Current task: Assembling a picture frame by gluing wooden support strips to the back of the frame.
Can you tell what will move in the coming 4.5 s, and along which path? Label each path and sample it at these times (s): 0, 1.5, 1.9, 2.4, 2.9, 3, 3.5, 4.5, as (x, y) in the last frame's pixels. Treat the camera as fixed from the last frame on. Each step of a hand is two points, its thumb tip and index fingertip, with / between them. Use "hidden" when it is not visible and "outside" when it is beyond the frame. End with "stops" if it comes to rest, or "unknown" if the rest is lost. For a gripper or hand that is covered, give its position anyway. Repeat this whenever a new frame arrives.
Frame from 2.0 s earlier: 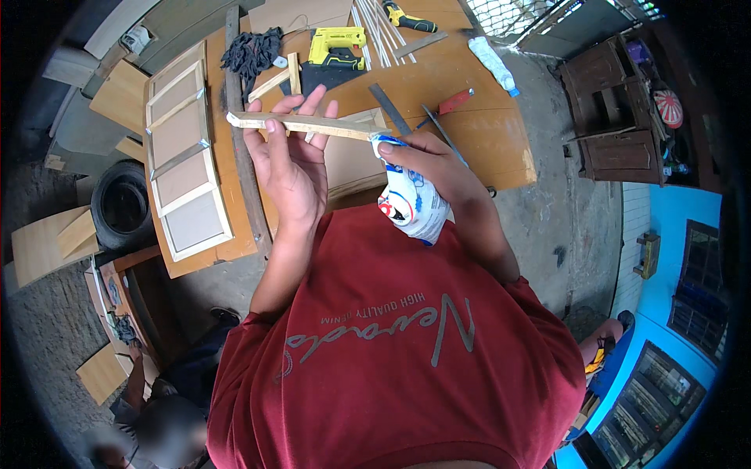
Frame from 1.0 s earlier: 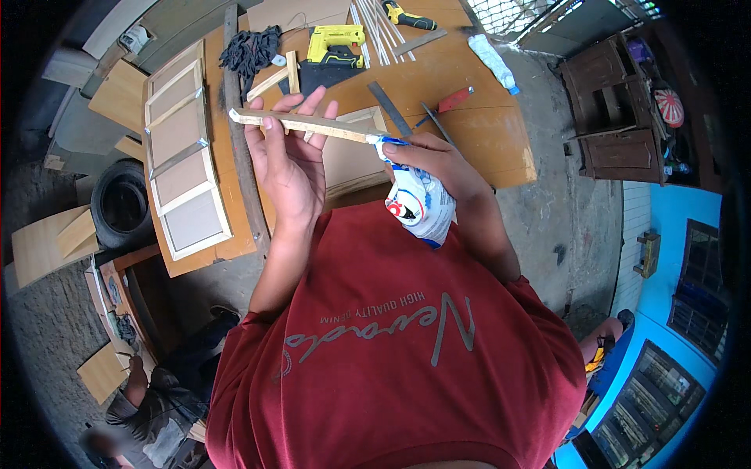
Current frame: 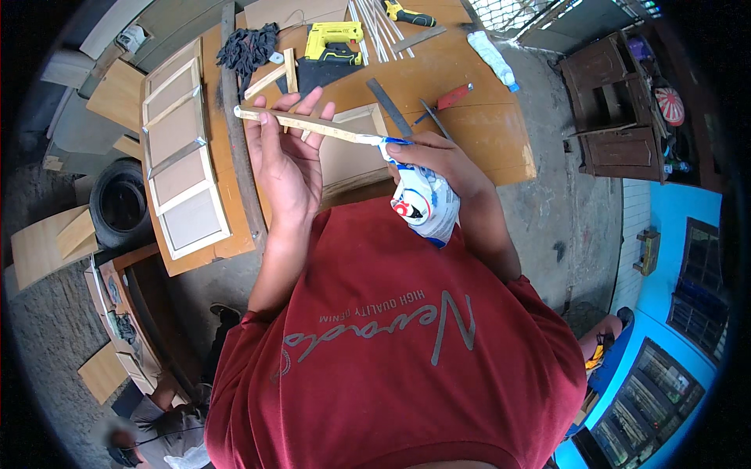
short mitered wooden strip: (305, 122) (307, 130) (303, 125) (297, 126) (284, 134) (285, 135) (290, 126) (278, 123)
blue and white glue pouch: (424, 198) (425, 200) (405, 164) (403, 84) (402, 89) (402, 89) (404, 93) (390, 84)
left hand: (260, 113)/(270, 93) (258, 116)/(275, 100) (262, 115)/(283, 107) (259, 122)/(280, 112) (244, 140)/(263, 128) (245, 140)/(265, 128) (252, 129)/(269, 120) (240, 125)/(256, 120)
right hand: (388, 148)/(383, 162) (385, 153)/(384, 166) (385, 142)/(386, 149) (388, 80)/(402, 79) (387, 98)/(400, 93) (386, 98)/(400, 93) (391, 107)/(400, 98) (343, 133)/(332, 107)

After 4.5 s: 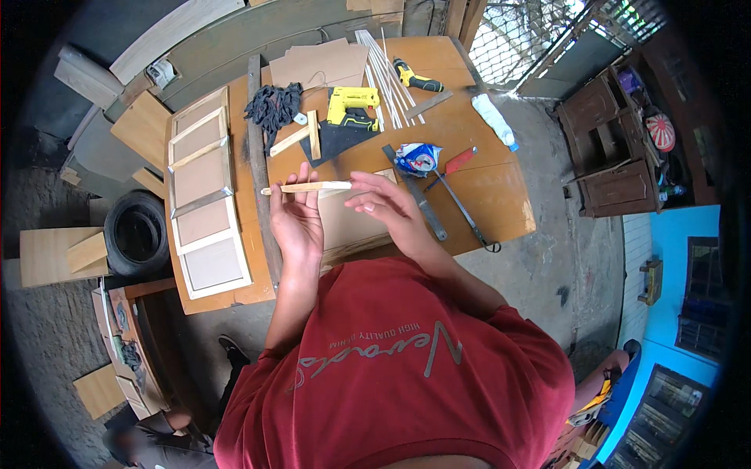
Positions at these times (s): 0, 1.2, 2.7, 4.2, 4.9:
short mitered wooden strip: (306, 186) (301, 194) (341, 183) (305, 228) (306, 228)
left hand: (272, 185)/(286, 182) (267, 198)/(260, 187) (340, 182)/(318, 155) (312, 228)/(300, 226) (314, 226)/(303, 229)
right hand: (367, 202)/(357, 177) (371, 217)/(359, 182) (403, 170)/(389, 146) (334, 205)/(323, 186) (337, 204)/(329, 184)

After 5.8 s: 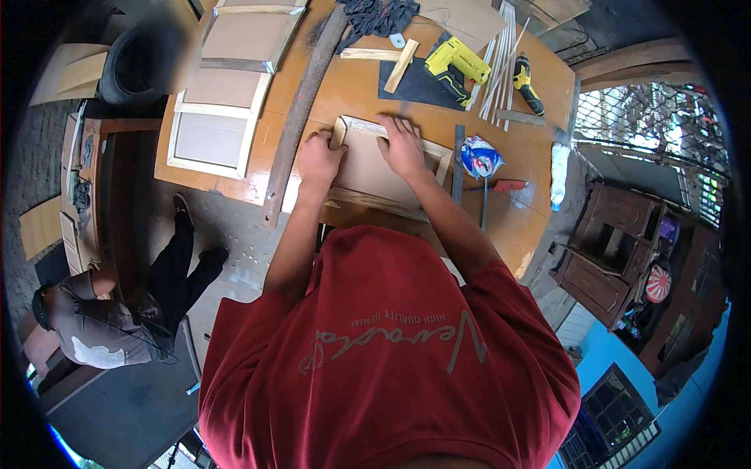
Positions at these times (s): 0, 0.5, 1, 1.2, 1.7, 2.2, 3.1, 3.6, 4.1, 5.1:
left hand: (344, 150)/(330, 140) (345, 150)/(331, 136) (346, 147)/(332, 133) (343, 138)/(331, 134) (342, 136)/(334, 135) (342, 137)/(335, 136) (343, 137)/(336, 135) (324, 159)/(320, 157) (321, 195)/(321, 183) (330, 193)/(323, 181)
right hand: (380, 139)/(379, 117) (380, 139)/(380, 117) (381, 139)/(380, 116) (381, 139)/(381, 116) (381, 140)/(381, 116) (381, 140)/(381, 116) (381, 140)/(382, 118) (362, 183)/(362, 157) (356, 199)/(355, 174) (356, 198)/(353, 172)

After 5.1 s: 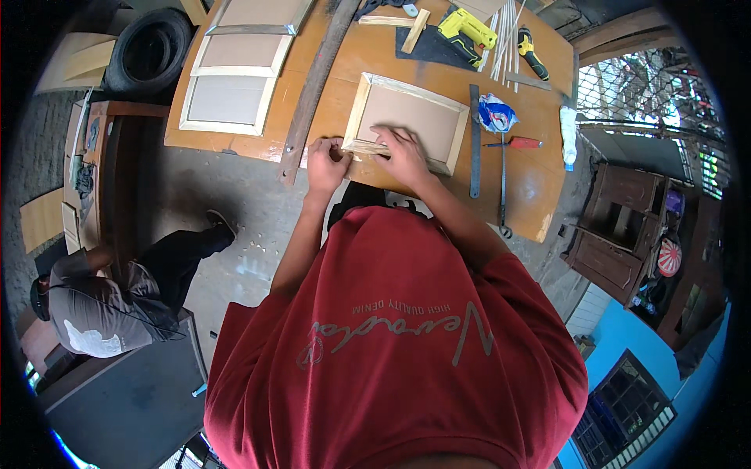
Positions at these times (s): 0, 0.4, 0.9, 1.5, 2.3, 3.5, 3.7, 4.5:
right hand: (376, 156)/(373, 129) (376, 156)/(374, 129) (375, 157)/(373, 130) (369, 130)/(369, 108) (381, 88)/(374, 68) stops

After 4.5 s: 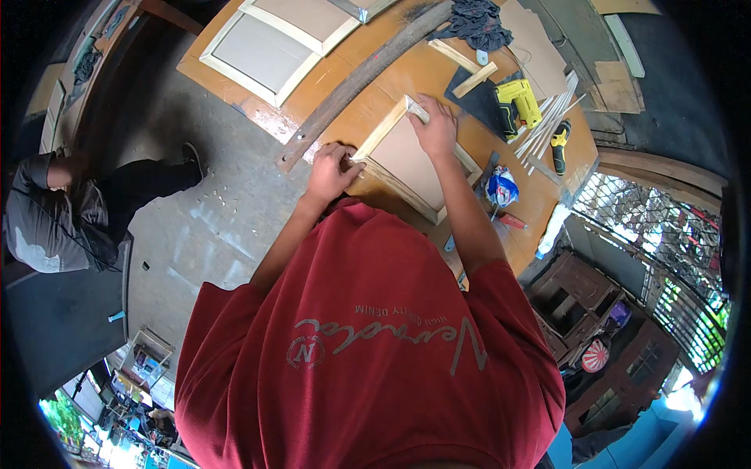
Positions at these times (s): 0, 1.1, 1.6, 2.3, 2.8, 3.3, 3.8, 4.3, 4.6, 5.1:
right hand: (410, 115)/(419, 96) (420, 118)/(402, 103) (421, 119)/(401, 103) (409, 116)/(412, 97) (409, 115)/(414, 97) (416, 119)/(404, 103) stops

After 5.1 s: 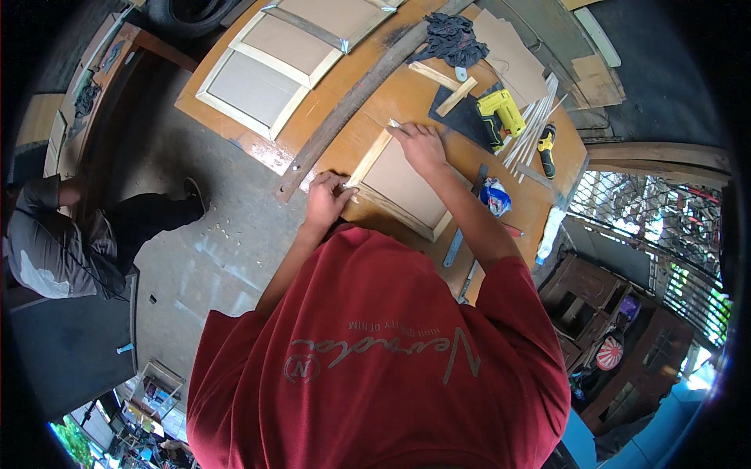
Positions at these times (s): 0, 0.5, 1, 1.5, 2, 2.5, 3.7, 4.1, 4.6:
left hand: (356, 191)/(348, 181) (355, 190)/(347, 181) (355, 189)/(346, 179) (345, 190)/(335, 162) (364, 192)/(378, 166) (364, 183)/(404, 182) (329, 181)/(337, 167) (345, 183)/(360, 166) (362, 168)/(371, 181)
right hand: (407, 140)/(391, 128) (406, 140)/(389, 128) (403, 137)/(389, 125) (429, 162)/(436, 148) (454, 214)/(465, 207) (431, 246)/(443, 239) (346, 209)/(370, 198) (341, 205)/(368, 194) (334, 201)/(362, 197)

